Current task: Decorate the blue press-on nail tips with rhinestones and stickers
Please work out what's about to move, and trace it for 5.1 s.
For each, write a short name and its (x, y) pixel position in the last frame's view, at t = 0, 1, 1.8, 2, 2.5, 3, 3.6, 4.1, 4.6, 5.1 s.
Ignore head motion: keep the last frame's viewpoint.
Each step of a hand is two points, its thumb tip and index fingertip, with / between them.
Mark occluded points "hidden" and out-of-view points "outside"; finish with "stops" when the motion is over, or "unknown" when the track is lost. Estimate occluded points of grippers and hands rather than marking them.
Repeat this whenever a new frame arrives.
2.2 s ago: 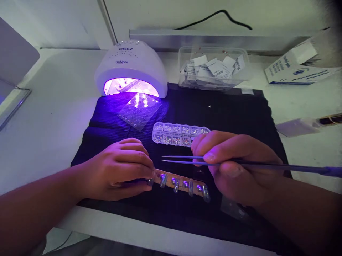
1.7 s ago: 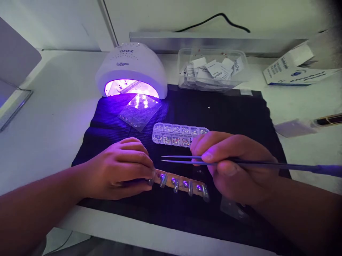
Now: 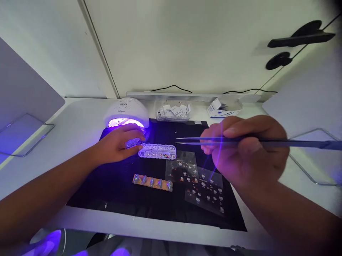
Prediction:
metal tweezers: (262, 144) (207, 157) (179, 165) (180, 166) (179, 164) (179, 163) stops
clear rhinestone compartment box: (157, 151) (165, 153) (169, 156) stops
left hand: (141, 147)/(144, 143) (166, 150)/(168, 152) (169, 152)/(169, 155) (170, 154)/(169, 156) (170, 155)/(169, 156) (169, 155)/(168, 157) stops
right hand: (246, 139)/(229, 136) (191, 158)/(187, 157) (183, 166)/(182, 173) (183, 167)/(181, 174) (181, 165)/(183, 172) (183, 165)/(181, 169) (184, 162)/(185, 170) (183, 160)/(184, 168) (185, 161)/(185, 168) (185, 162)/(185, 170)

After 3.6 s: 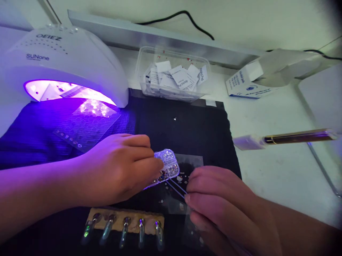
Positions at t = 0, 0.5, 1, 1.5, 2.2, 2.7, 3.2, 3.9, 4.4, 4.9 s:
metal tweezers: (182, 193) (183, 191) (183, 190) (183, 191) (217, 231) hidden hidden hidden hidden hidden
clear rhinestone compartment box: (163, 168) (164, 167) (163, 167) (164, 167) (162, 168) (164, 167) (142, 176) stops
tan strip holding blue nail tips: (126, 221) (126, 221) (126, 221) (126, 221) (126, 221) (126, 221) (126, 221) (126, 221) (121, 222) (119, 224)
small rhinestone: hidden hidden hidden hidden (169, 203) (172, 225) hidden hidden hidden hidden
left hand: (159, 172)/(156, 170) (159, 172)/(154, 172) (159, 172)/(155, 172) (159, 173)/(155, 173) (152, 175)/(160, 176) (152, 181)/(162, 180) unknown
right hand: (195, 204)/(191, 211) (193, 200)/(189, 205) (197, 201)/(192, 207) (196, 203)/(191, 210) (236, 254)/(221, 253) unknown

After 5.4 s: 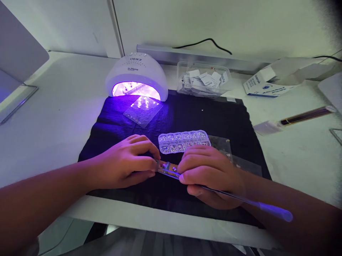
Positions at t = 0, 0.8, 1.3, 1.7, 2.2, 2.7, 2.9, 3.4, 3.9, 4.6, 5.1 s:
metal tweezers: (222, 192) (224, 194) (249, 157) (237, 127) (226, 116) (226, 116) (225, 117) (227, 117) (227, 117) (227, 117) hidden
tan strip holding blue nail tips: (171, 170) (171, 170) (178, 171) (178, 171) (179, 171) (178, 171) stops
left hand: (154, 171)/(156, 172) (155, 172)/(156, 172) (154, 172)/(157, 172) (154, 172)/(155, 173) (155, 171)/(156, 173) (154, 171)/(156, 172) (153, 169)/(155, 170) (149, 170)/(153, 172) (148, 171)/(154, 172) (148, 170)/(152, 173) (147, 159)/(130, 164)
right hand: (187, 190)/(182, 185) (190, 195)/(183, 187) (224, 157)/(209, 155) (224, 118)/(213, 127) (219, 106)/(213, 116) (219, 106)/(212, 116) (221, 106)/(211, 117) stops

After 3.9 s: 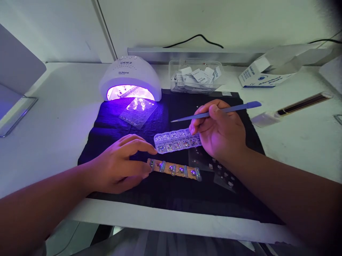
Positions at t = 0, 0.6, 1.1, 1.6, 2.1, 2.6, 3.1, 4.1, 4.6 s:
metal tweezers: (216, 112) (216, 113) hidden hidden (220, 234) (212, 225) (214, 224) (211, 224) (208, 224)
left hand: (144, 171)/(149, 172) (144, 170)/(148, 173) (142, 160)/(125, 166) (135, 148)/(129, 152) (137, 160)/(136, 162) (137, 168)/(137, 169) stops

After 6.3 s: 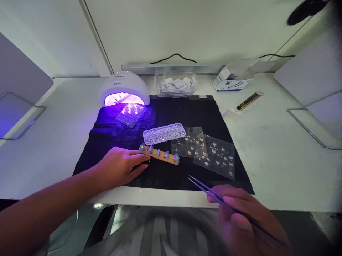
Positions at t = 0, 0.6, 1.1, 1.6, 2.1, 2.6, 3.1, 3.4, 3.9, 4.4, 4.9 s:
metal tweezers: (226, 205) (269, 219) (261, 181) (249, 127) (198, 111) (194, 118) (188, 121) (184, 121) (183, 121) stops
left hand: (146, 164)/(149, 160) (141, 162)/(140, 162) (130, 147)/(129, 149) (144, 112)/(143, 118) (152, 129)/(154, 133) (152, 129)/(156, 131) (151, 129)/(152, 132) (147, 130)/(151, 129) (146, 128)/(149, 125) (145, 131)/(148, 131) (145, 131)/(147, 131)

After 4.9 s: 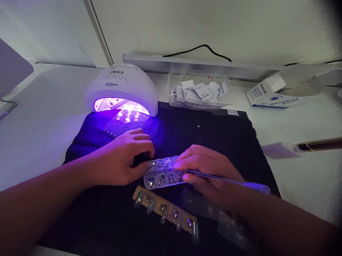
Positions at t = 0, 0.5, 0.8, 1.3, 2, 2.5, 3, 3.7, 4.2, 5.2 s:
metal tweezers: (214, 177) (215, 178) (215, 179) (215, 180) (215, 179) (213, 179) (215, 179) (227, 172) (232, 170) (216, 168)
left hand: (145, 162)/(149, 162) (144, 162)/(149, 164) (144, 162)/(149, 163) (145, 162)/(150, 163) (144, 162)/(149, 164) (145, 162)/(149, 163) (144, 162)/(149, 164) (148, 163)/(154, 164) (148, 163)/(151, 168) (150, 182)/(154, 159)
right hand: (182, 176)/(175, 172) (182, 176)/(175, 172) (182, 177)/(174, 173) (181, 177)/(175, 174) (183, 179)/(174, 174) (180, 180)/(173, 174) (180, 179)/(174, 174) (189, 169)/(182, 170) (193, 166)/(186, 168) (180, 167)/(173, 166)

